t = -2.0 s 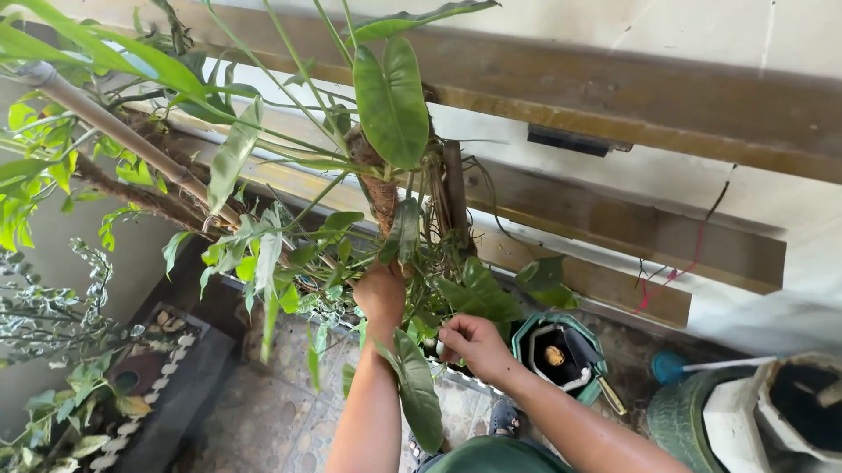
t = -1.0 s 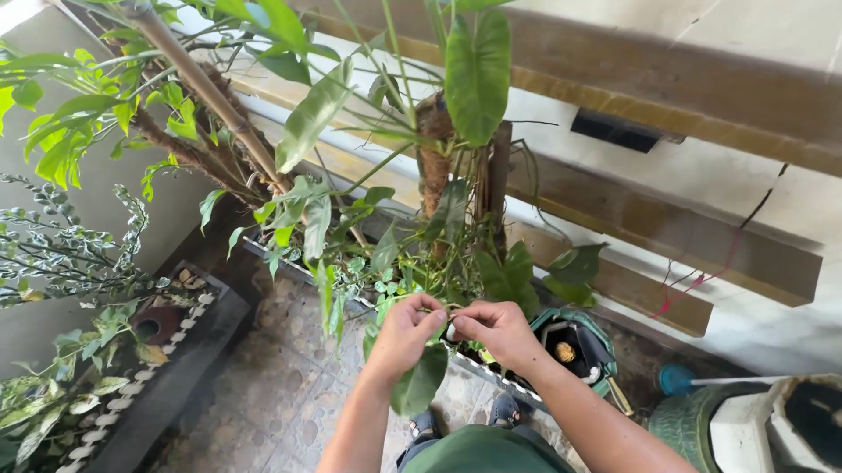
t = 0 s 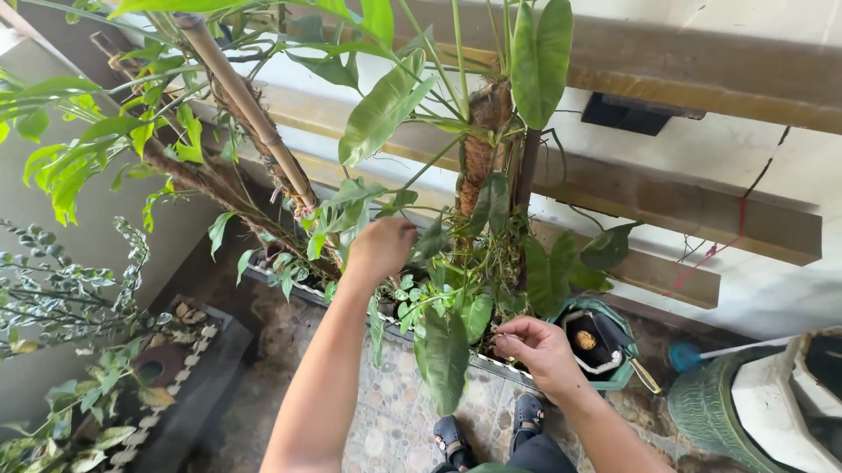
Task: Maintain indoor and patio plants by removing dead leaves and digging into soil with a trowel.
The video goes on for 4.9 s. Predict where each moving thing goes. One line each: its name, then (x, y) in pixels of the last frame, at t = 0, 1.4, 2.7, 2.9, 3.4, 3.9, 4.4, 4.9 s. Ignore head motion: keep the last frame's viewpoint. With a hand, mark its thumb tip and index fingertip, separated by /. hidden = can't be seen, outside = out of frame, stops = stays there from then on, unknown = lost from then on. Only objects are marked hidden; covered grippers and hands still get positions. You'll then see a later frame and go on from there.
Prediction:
bunch of dried brown plant bits: (497, 336) (516, 320) (549, 309) (554, 312) (535, 323) (530, 332) (529, 328) (553, 327)
left hand: (414, 232)/(413, 229) (449, 208)/(447, 207) (494, 146)/(499, 140) (495, 149)/(503, 140) (483, 170)/(506, 136) (494, 162)/(500, 155) (448, 194)/(458, 200) (516, 320)/(535, 326)
right hand: (503, 340)/(500, 334) (520, 328)/(517, 321) (557, 314)/(549, 307) (561, 315)/(553, 309) (543, 330)/(535, 323) (539, 338)/(532, 331) (540, 334)/(533, 326) (578, 327)/(572, 318)

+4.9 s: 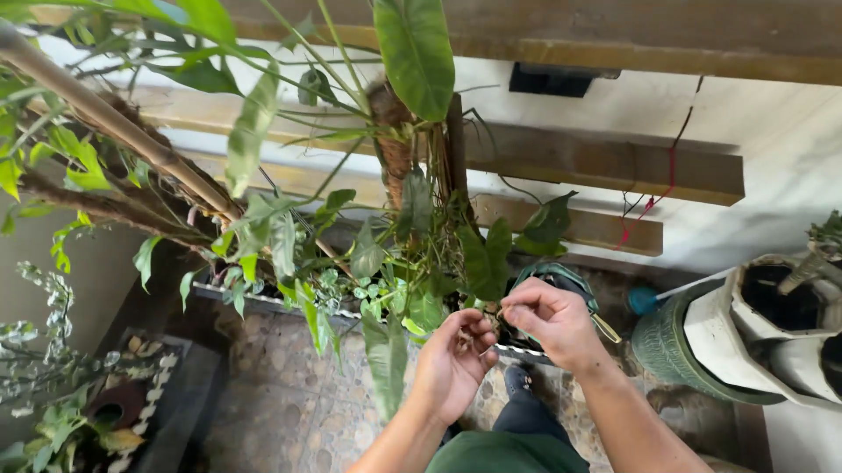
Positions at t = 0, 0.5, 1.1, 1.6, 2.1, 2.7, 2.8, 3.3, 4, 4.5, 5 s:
bunch of dried brown plant bits: (492, 313) (540, 311) (471, 304) (471, 313) (462, 302) (452, 310) (450, 310) (453, 309) hidden hidden hidden
left hand: (454, 313)/(473, 316) (520, 295)/(537, 296) (445, 274)/(449, 276) (436, 279)/(454, 300) (426, 271)/(445, 288) (419, 279)/(438, 299) (416, 279)/(436, 299) (421, 278)/(435, 293) (480, 275)/(476, 276) (457, 246)/(446, 235) (452, 259)/(442, 256)
right hand: (516, 309)/(509, 300) (559, 312)/(557, 301) (543, 192)/(537, 176) (505, 209)/(499, 206) (455, 252)/(451, 249) (430, 267)/(423, 265) (434, 266)/(429, 267) (470, 255)/(469, 257) (469, 244)/(474, 250) (459, 238)/(465, 243) (464, 239)/(465, 243)

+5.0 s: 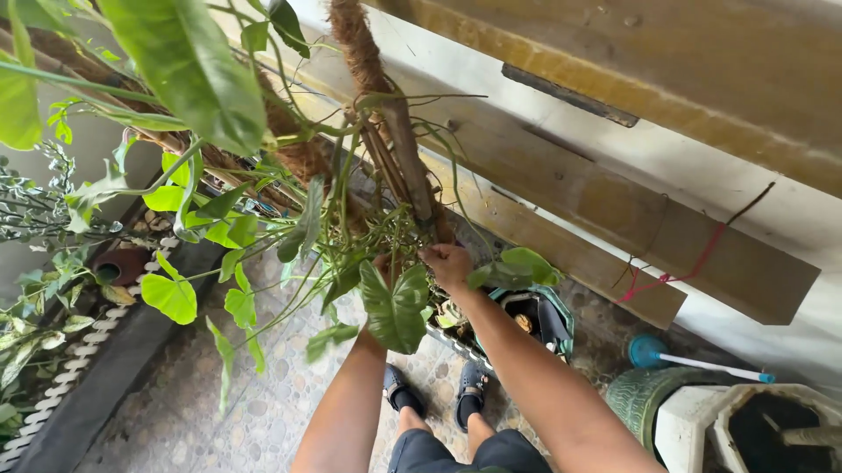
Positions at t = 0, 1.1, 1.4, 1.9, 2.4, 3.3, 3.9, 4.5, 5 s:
left hand: (407, 263)/(399, 254) (397, 241)/(407, 249) (397, 229)/(407, 226) (396, 235)/(401, 225) (391, 216)/(400, 219) (355, 376)/(359, 390) outside outside outside
right hand: (421, 249)/(423, 252) (435, 261)/(435, 267) (445, 271)/(445, 276) (451, 298)/(454, 307) (452, 306)/(454, 314) (398, 352)/(399, 360) outside outside outside

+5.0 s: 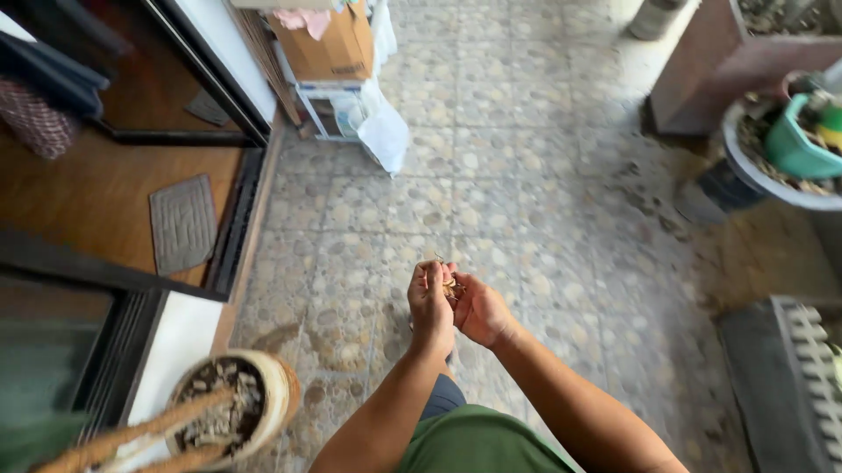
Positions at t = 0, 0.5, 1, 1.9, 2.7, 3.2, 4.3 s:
bunch of dried brown plant bits: (450, 286) (401, 170) (395, 105) (380, 125) stops
left hand: (434, 265)/(445, 270) (349, 97)/(355, 99) (319, 78)/(324, 81) (350, 105)/(353, 109) (363, 96)/(367, 109) (366, 197)/(363, 201) (371, 194)/(369, 194)
right hand: (461, 275)/(444, 276) (397, 123)/(381, 124) (382, 61)/(377, 65) (393, 96)/(389, 109) (431, 140)/(428, 144) (431, 195)/(427, 200) (416, 181)/(414, 185)

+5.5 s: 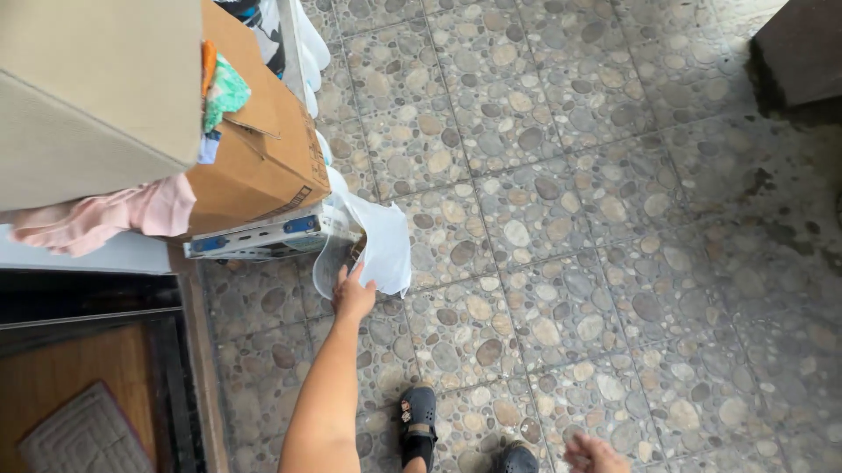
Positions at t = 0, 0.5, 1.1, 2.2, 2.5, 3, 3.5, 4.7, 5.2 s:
left hand: (373, 283)/(361, 262) (351, 275)/(333, 247) outside outside unknown
right hand: (587, 427)/(576, 427) (509, 413)/(500, 415) outside unknown

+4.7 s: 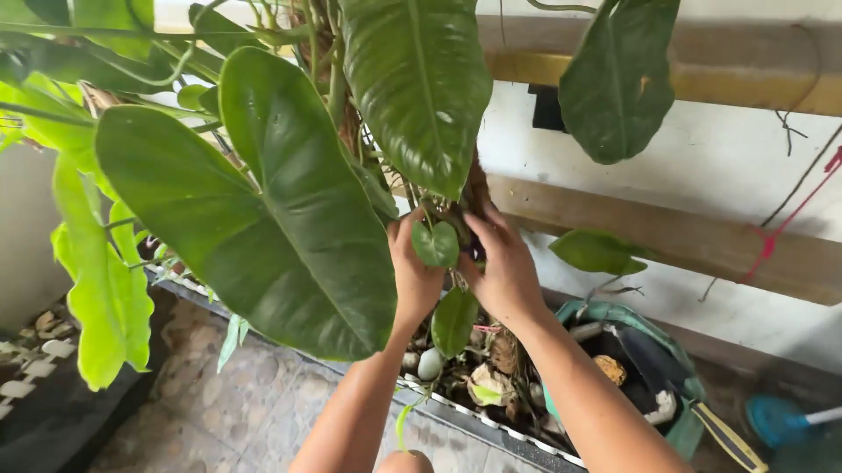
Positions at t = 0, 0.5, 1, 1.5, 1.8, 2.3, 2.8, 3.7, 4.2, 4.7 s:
small dry stem scraps: hidden hidden hidden (537, 300) (529, 325) (522, 332) (530, 338) (510, 351) (444, 394) (406, 408)
left hand: (436, 248)/(422, 208) (431, 226)/(421, 205) (435, 230)/(429, 219) (404, 228)/(399, 226) (409, 245)/(402, 237) (427, 229)/(418, 230) (429, 227)/(434, 220) (451, 336)/(442, 336) (427, 382)/(443, 373) (378, 385)/(400, 384)
right hand: (463, 256)/(472, 212) (448, 225)/(456, 203) (456, 210)/(458, 215) (530, 312)/(533, 301) (529, 335)/(529, 322) (518, 340)/(520, 330) (528, 346)/(531, 336) (517, 361)/(516, 346) (449, 416)/(449, 393) (424, 253)/(423, 247)

